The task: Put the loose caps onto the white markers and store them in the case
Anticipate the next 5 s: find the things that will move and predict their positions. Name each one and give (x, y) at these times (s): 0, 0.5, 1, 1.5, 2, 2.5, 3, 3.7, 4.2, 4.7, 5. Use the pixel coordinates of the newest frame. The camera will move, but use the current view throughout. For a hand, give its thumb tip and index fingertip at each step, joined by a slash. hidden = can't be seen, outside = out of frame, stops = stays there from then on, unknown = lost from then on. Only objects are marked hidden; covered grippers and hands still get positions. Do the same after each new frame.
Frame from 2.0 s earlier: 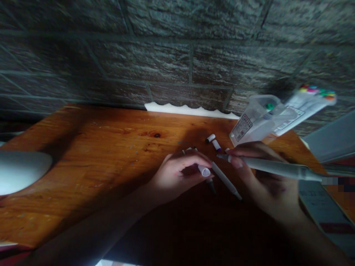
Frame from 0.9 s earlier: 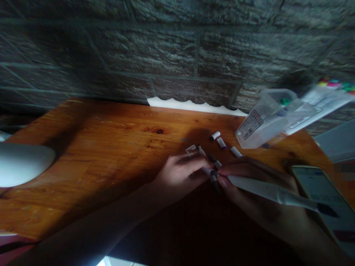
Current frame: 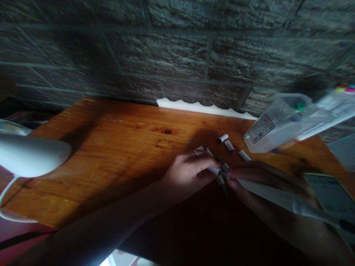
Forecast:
white marker with purple tip: (280, 199) (290, 182) (287, 206) (299, 173) (288, 158) (278, 152) (282, 150) (269, 159) (239, 141) (192, 126) (185, 138)
white marker with black tip: (220, 180) (220, 180) (220, 180) (220, 180) (220, 180) (220, 180) (220, 180) (220, 180) (220, 180) (220, 180) (212, 170)
white cap with purple end: (215, 171) (212, 167) (216, 171) (215, 160) (219, 164) (218, 160) (217, 161) (218, 166) (216, 161) (180, 137) hidden
left hand: (222, 173)/(220, 174) (218, 167)/(220, 167) (219, 170)/(224, 172) (220, 167)/(222, 159) (223, 173)/(224, 164) (222, 169)/(223, 160) (222, 169)/(220, 160) (222, 174)/(222, 165) (226, 168)/(225, 157) (186, 139)/(182, 144) (182, 147)/(175, 150)
right hand: (235, 183)/(229, 181) (245, 178)/(245, 176) (233, 184)/(229, 183) (248, 169)/(247, 171) (252, 158)/(241, 167) (258, 147)/(251, 165) (265, 144)/(256, 162) (246, 160)/(241, 157) (240, 168)/(237, 154) (234, 166)/(234, 166) (215, 180)/(218, 170)

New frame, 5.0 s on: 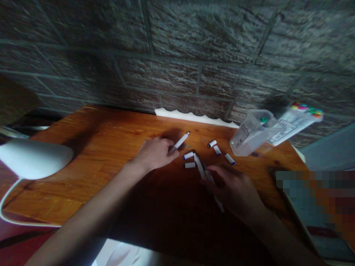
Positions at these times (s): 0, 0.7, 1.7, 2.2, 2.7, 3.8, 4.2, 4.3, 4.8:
white marker with black tip: (200, 168) (213, 155) (197, 171) (192, 164) (173, 154) (192, 161) (258, 153) (273, 153) (291, 162)
white cap with black end: (212, 143) (212, 143) (212, 143) (212, 143) (211, 143) hidden hidden (224, 166) (221, 165)
left hand: (177, 151)/(171, 154) (191, 142)/(186, 156) (213, 176)/(212, 179) (207, 160)/(203, 168) (188, 133)/(194, 146) (205, 153)/(208, 158) (224, 193)/(230, 179) (224, 192)/(230, 181) (225, 168)/(226, 167)
right hand: (205, 179)/(207, 171) (217, 165)/(213, 169) (226, 159)/(225, 155) (226, 157)/(224, 156) (213, 144)/(211, 144) (213, 172)/(216, 169) (260, 154)/(255, 145) (283, 149)/(261, 139) (282, 143)/(273, 161)

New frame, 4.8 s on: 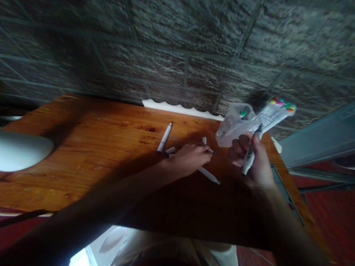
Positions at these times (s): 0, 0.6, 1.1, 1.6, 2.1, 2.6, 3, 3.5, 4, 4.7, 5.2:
white marker with black tip: (252, 150) (242, 156) (239, 158) (253, 152) (241, 161) (238, 165) (254, 152) (248, 156) (243, 154) (240, 159) (237, 168)
left hand: (208, 158)/(209, 158) (202, 159)/(204, 153) (202, 158)/(204, 152) (205, 161)/(206, 154) (204, 161)/(206, 155) (204, 160)/(206, 155) (206, 159)/(206, 153) (203, 160)/(201, 153) (205, 157)/(208, 155) (204, 162)/(206, 155) (204, 162)/(206, 158)
right hand: (252, 134)/(247, 151) (218, 156)/(216, 146) (215, 155)/(214, 149) (227, 148)/(228, 141) (217, 156)/(217, 150) (214, 163)/(213, 158) (231, 148)/(231, 141) (223, 151)/(224, 146) (221, 151)/(221, 143) (217, 158)/(216, 149) (212, 164)/(211, 157)

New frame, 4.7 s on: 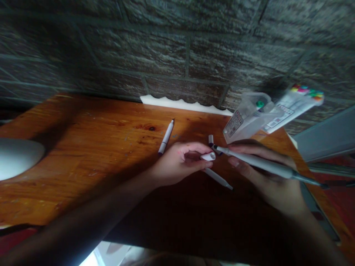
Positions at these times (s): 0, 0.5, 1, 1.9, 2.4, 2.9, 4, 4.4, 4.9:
white marker with black tip: (262, 163) (259, 174) (259, 175) (266, 170) (274, 147) (238, 143) (195, 121) (162, 99) (205, 138)
white cap with black end: (209, 157) (208, 158) (209, 158) (207, 156) (208, 156) (213, 159) (181, 147) (156, 127) (172, 141)
white cap with black end: hidden hidden hidden hidden hidden hidden hidden (175, 160) (246, 119)
white cap with dark blue end: (217, 150) (217, 150) (217, 150) (217, 150) (217, 150) hidden (219, 156) (219, 158) (219, 158)
left hand: (213, 166)/(215, 157) (213, 166)/(216, 160) (214, 166)/(217, 160) (213, 163)/(215, 159) (214, 164)/(214, 158) (218, 168)/(217, 162) (189, 146)/(195, 140) (162, 98)/(171, 117) (199, 147)/(201, 154)
right hand: (230, 162)/(229, 151) (224, 168)/(222, 161) (224, 168)/(221, 160) (226, 167)/(225, 160) (240, 148)/(241, 145) (219, 167)/(221, 146) (219, 158)/(218, 154) (172, 164)/(168, 158) (255, 116)/(255, 108)

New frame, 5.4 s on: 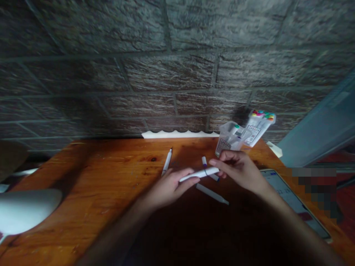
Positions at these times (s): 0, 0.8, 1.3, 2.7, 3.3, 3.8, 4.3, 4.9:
white marker with purple tip: (167, 162) (167, 162) (167, 162) (167, 162) (167, 155) (167, 163) (174, 162) (180, 171)
white marker with black tip: (198, 174) (202, 186) (188, 186) (194, 164) (270, 114) (240, 135) (240, 138) (240, 140)
white marker with dark blue tip: (211, 194) (211, 194) (211, 194) (211, 194) (211, 194) (211, 194) (210, 194) (221, 176)
white cap with purple end: (164, 173) (164, 173) (164, 173) (164, 173) hidden hidden (175, 179) (173, 190)
white cap with black end: (185, 179) (190, 186) (170, 185) (180, 157) (237, 125) hidden hidden hidden
white cap with black end: (212, 171) (215, 185) (204, 188) (211, 173) (311, 102) hidden hidden (243, 135)
left hand: (199, 181)/(197, 186) (206, 189)/(208, 183) (173, 152)/(184, 159) (164, 145)/(173, 152) (171, 154)/(170, 152) (169, 165)/(168, 170) (178, 163)/(180, 159) (187, 169)/(193, 165)
right hand: (210, 164)/(217, 172) (206, 160)/(204, 175) (190, 190)/(188, 194) (199, 171)/(195, 171) (282, 105)/(292, 91) (243, 126)/(242, 121) (200, 189)/(204, 186) (216, 165)/(214, 160)

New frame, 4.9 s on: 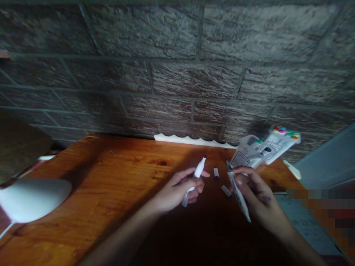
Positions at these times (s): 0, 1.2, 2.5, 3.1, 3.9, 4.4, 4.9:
white marker with purple tip: (195, 180) (205, 190) (188, 169) (182, 155) (186, 161) (186, 165) (177, 171)
white marker with black tip: (261, 155) (261, 155) (261, 155) (261, 155) (259, 152) (259, 147) (253, 157)
white marker with dark blue tip: (239, 192) (252, 174) (227, 187) (208, 212) stops
white cap with purple end: (186, 199) (196, 212) (185, 187) hidden hidden hidden (168, 177)
left hand: (204, 178)/(209, 175) (214, 191)/(215, 187) (195, 165)/(196, 159) (188, 158)/(187, 154) (185, 164)/(187, 160) (188, 168)/(189, 159) (199, 173)/(199, 156)
right hand: (235, 179)/(231, 173) (246, 173)/(233, 180) (218, 195)/(222, 201) (225, 187)/(223, 184) (265, 144)/(263, 141) (254, 142)/(258, 143) (281, 137)/(279, 132)

